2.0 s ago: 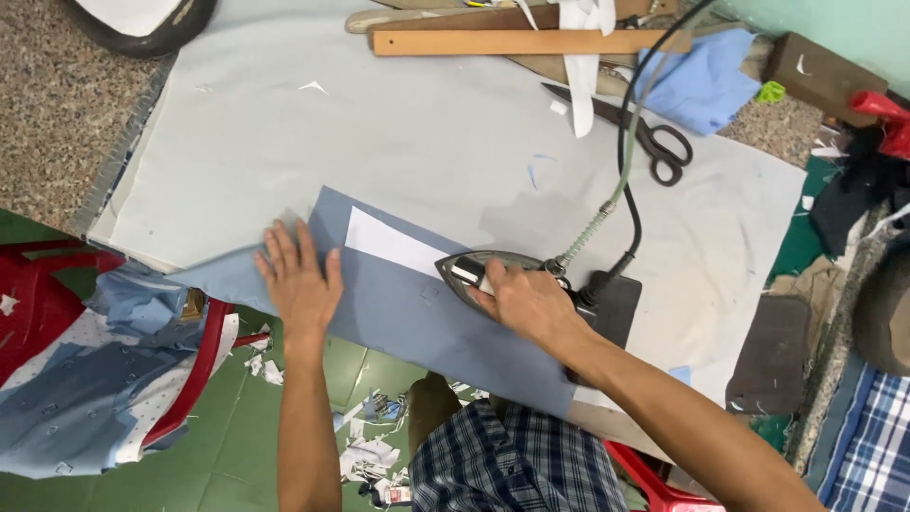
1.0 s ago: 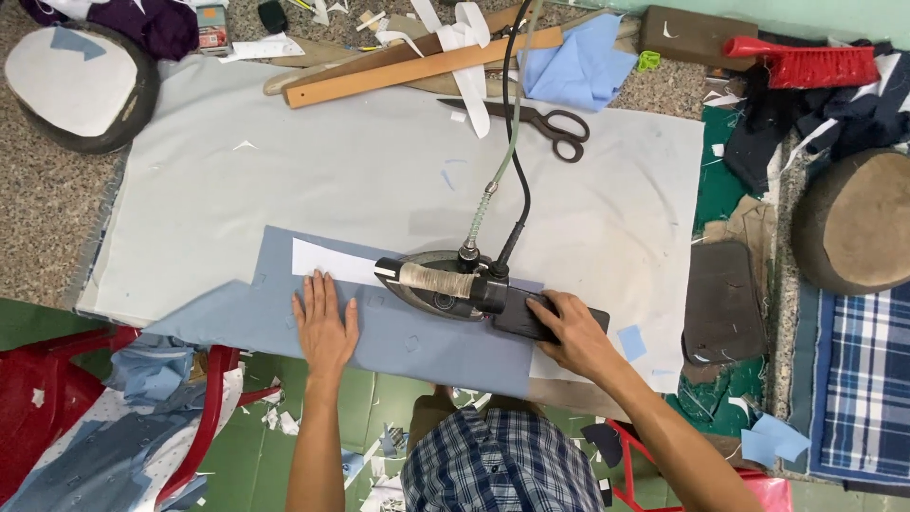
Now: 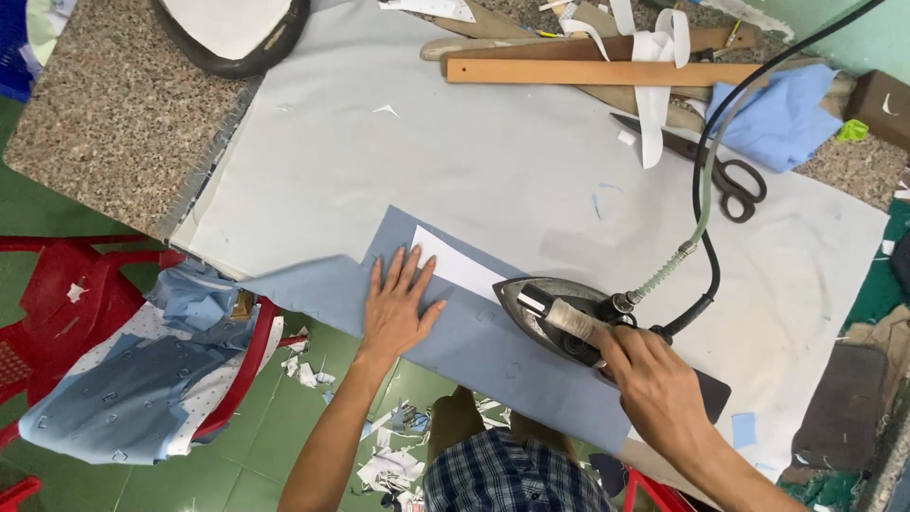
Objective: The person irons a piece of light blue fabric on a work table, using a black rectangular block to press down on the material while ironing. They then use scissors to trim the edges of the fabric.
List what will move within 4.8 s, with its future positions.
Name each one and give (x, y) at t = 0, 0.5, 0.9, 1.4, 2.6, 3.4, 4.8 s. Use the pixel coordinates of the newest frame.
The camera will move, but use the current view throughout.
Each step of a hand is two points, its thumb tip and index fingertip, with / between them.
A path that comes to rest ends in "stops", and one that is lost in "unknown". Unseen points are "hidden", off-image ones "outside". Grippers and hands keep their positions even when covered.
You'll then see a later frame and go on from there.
steam iron: (566, 320) (566, 315) (567, 315) (521, 295) (565, 318) (565, 321) (506, 284)
left hand: (443, 300)/(433, 258) (445, 296)/(433, 254) (445, 295)/(434, 255) (440, 294)/(418, 249) (392, 313)/(382, 320) (413, 302)/(404, 285) (438, 299)/(424, 256)
right hand: (620, 362)/(594, 329) (541, 324)/(559, 297) (540, 323)/(561, 300) (485, 304)/(510, 284) (537, 326)/(558, 308) (629, 366)/(593, 329) (468, 288)/(491, 268)

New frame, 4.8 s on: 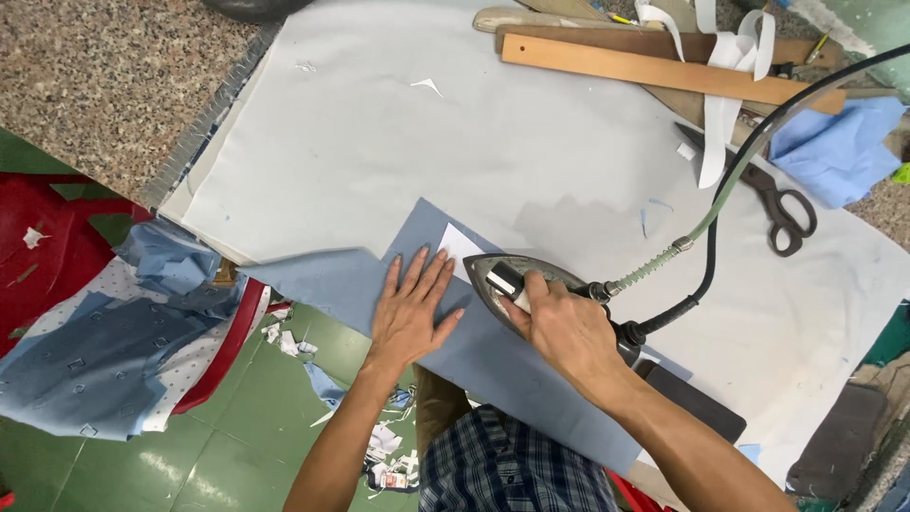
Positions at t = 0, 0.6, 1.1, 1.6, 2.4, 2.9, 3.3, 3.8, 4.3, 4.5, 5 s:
steam iron: (537, 297) (535, 302) (479, 263) (488, 271) (454, 248) (453, 253) (463, 265) (454, 258) (451, 257) (448, 257) (439, 252)
black rectangular block: (691, 402) (691, 402) (691, 402) (673, 411) (582, 336) (577, 336) (577, 338) (576, 339) (578, 338) (576, 337) (542, 318)
left hand: (465, 309)/(456, 260) (450, 305)/(438, 258) (485, 363)/(479, 335) (670, 417)/(661, 414) (604, 386)/(612, 345) (618, 398)/(621, 341) (618, 389)/(612, 342) (616, 387)/(604, 344) (613, 391)/(603, 347) (589, 378)/(589, 354) (566, 351)/(583, 318)
right hand: (508, 308)/(533, 286) (502, 308)/(529, 279) (444, 269)/(467, 241) (446, 265)/(477, 245) (407, 241)/(442, 221) (401, 233)/(433, 217) (414, 251)/(449, 233) (410, 244)/(442, 224) (406, 243)/(437, 223) (406, 244)/(439, 227) (398, 245)/(428, 229)

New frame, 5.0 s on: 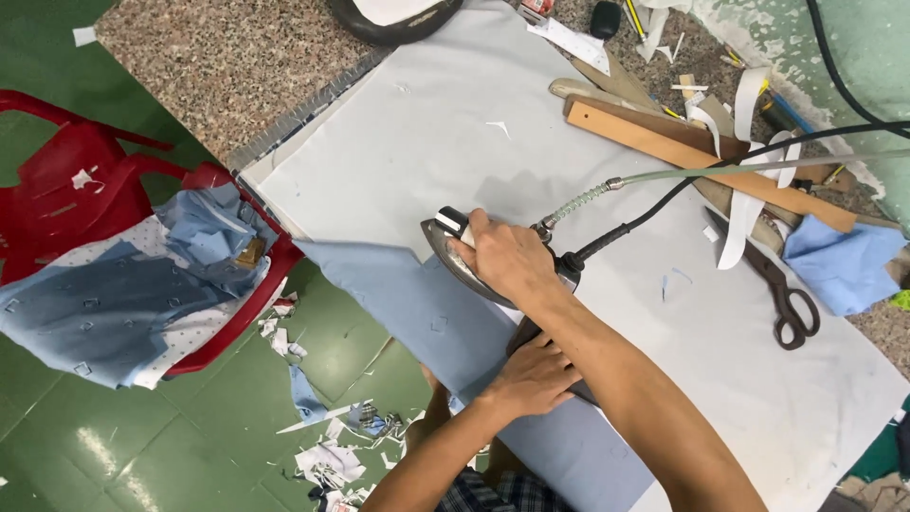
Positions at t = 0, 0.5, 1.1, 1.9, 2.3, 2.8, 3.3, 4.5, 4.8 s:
steam iron: (488, 259) (485, 243) (488, 226) (588, 220) (595, 348) (594, 374) (588, 376) (593, 383) (594, 384)
black rectangular block: (549, 360) (531, 353) (471, 325) (473, 262) (500, 241) (462, 257) (469, 272) (463, 258) (462, 256)
left hand: (570, 393)/(592, 364) (573, 391)/(574, 374) (478, 356)/(483, 313) (484, 290)/(482, 253) (499, 267)/(497, 234) (451, 278)/(493, 230) (446, 287)/(497, 256) (440, 278)/(489, 233) (440, 277)/(488, 233)
right hand: (455, 244)/(481, 238) (447, 231)/(471, 224) (445, 216)/(476, 206) (547, 215)/(578, 204) (561, 345)/(585, 323) (600, 424)/(610, 376) (560, 368)/(582, 353) stops

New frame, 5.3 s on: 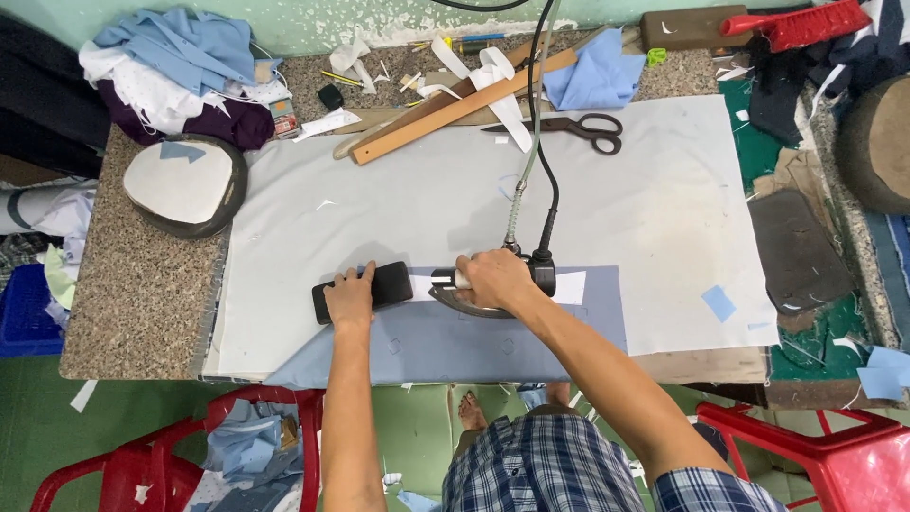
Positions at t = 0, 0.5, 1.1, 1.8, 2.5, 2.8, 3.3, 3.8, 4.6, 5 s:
steam iron: (489, 286) (489, 286) (488, 286) (484, 283) (542, 280) (567, 280) (578, 280) stops
black rectangular block: (363, 292) (362, 292) (361, 291) (360, 290) (423, 289) (441, 289) (446, 290) stops
left hand: (369, 318)/(371, 265) (368, 318)/(371, 264) (367, 317)/(371, 264) (372, 313)/(371, 263) (426, 306)/(437, 264) (444, 307)/(455, 266) (448, 308)/(459, 268) (454, 309)/(463, 267) stops
right hand: (462, 297)/(469, 274) (463, 297)/(469, 274) (462, 296)/(469, 275) (455, 288)/(458, 272) (511, 290)/(523, 275) (537, 290)/(548, 276) (547, 289)/(558, 276) stops

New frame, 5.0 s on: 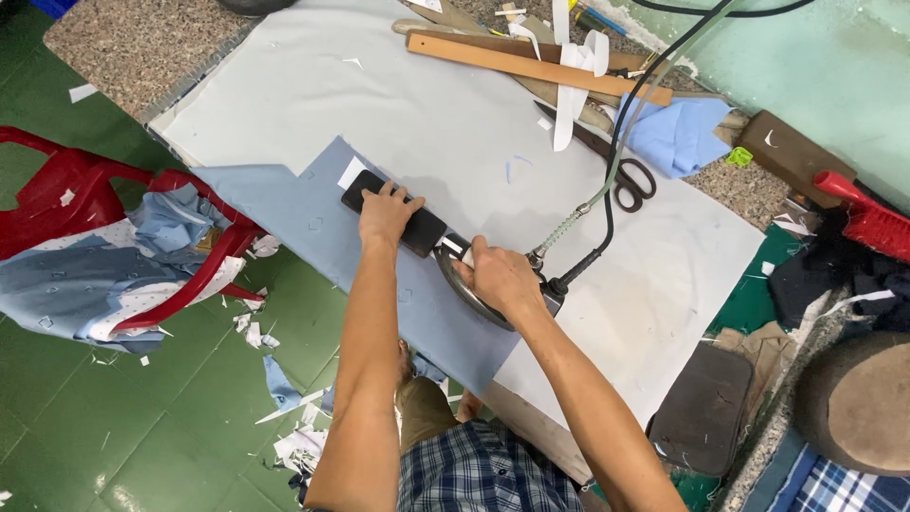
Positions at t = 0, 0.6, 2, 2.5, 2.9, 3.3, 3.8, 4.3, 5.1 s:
steam iron: (492, 284) (492, 285) (490, 278) (492, 282) (491, 275) (492, 269) (490, 278) (486, 269) (403, 197)
black rectangular block: (394, 213) (394, 214) (355, 185) (387, 220) (370, 195) (348, 164) (384, 211) (382, 204) (301, 140)
left hand: (385, 233)/(421, 203) (384, 235)/(421, 203) (350, 198)/(382, 171) (382, 235)/(416, 208) (360, 208)/(398, 181) (339, 178)/(375, 148) (379, 223)/(413, 199) (374, 219)/(410, 192) (293, 150)/(320, 118)
right hand: (461, 269)/(479, 267) (460, 268)/(480, 267) (459, 263)/(479, 264) (459, 267)/(479, 267) (455, 262)/(478, 263) (458, 256)/(478, 257) (460, 267)/(479, 257) (516, 304)/(497, 254) (368, 188)/(396, 181)

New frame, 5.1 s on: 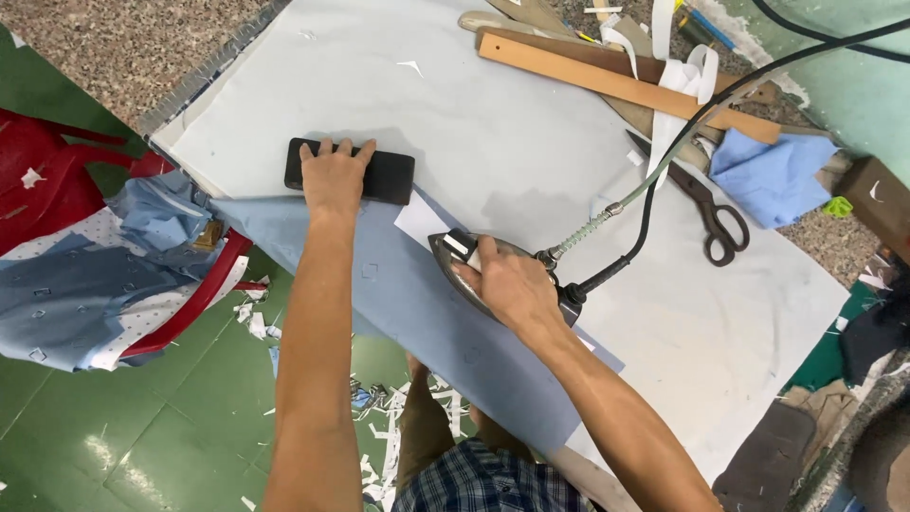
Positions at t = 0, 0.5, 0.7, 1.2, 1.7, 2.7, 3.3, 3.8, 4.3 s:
steam iron: (498, 279) (486, 272) (484, 276) (493, 280) (462, 259) (416, 213) (399, 198) (392, 189) (390, 186)
black rectangular block: (350, 172) (345, 162) (332, 161) (526, 403) (542, 351) (526, 313) (515, 306) (519, 304) (472, 306)
left hand: (341, 185)/(372, 146) (352, 195)/(371, 136) (353, 185)/(341, 142) (539, 435)/(547, 393) (564, 362)/(577, 335) (523, 335)/(552, 307) (519, 333)/(544, 301) (517, 333)/(546, 303) (472, 336)/(496, 306)
right hand: (460, 270)/(485, 252) (450, 258)/(477, 251) (455, 261)/(467, 234) (449, 258)/(479, 255) (427, 248)/(451, 238) (375, 203)/(405, 188) (361, 189)/(392, 178) (354, 177)/(384, 167) (352, 176)/(383, 166)

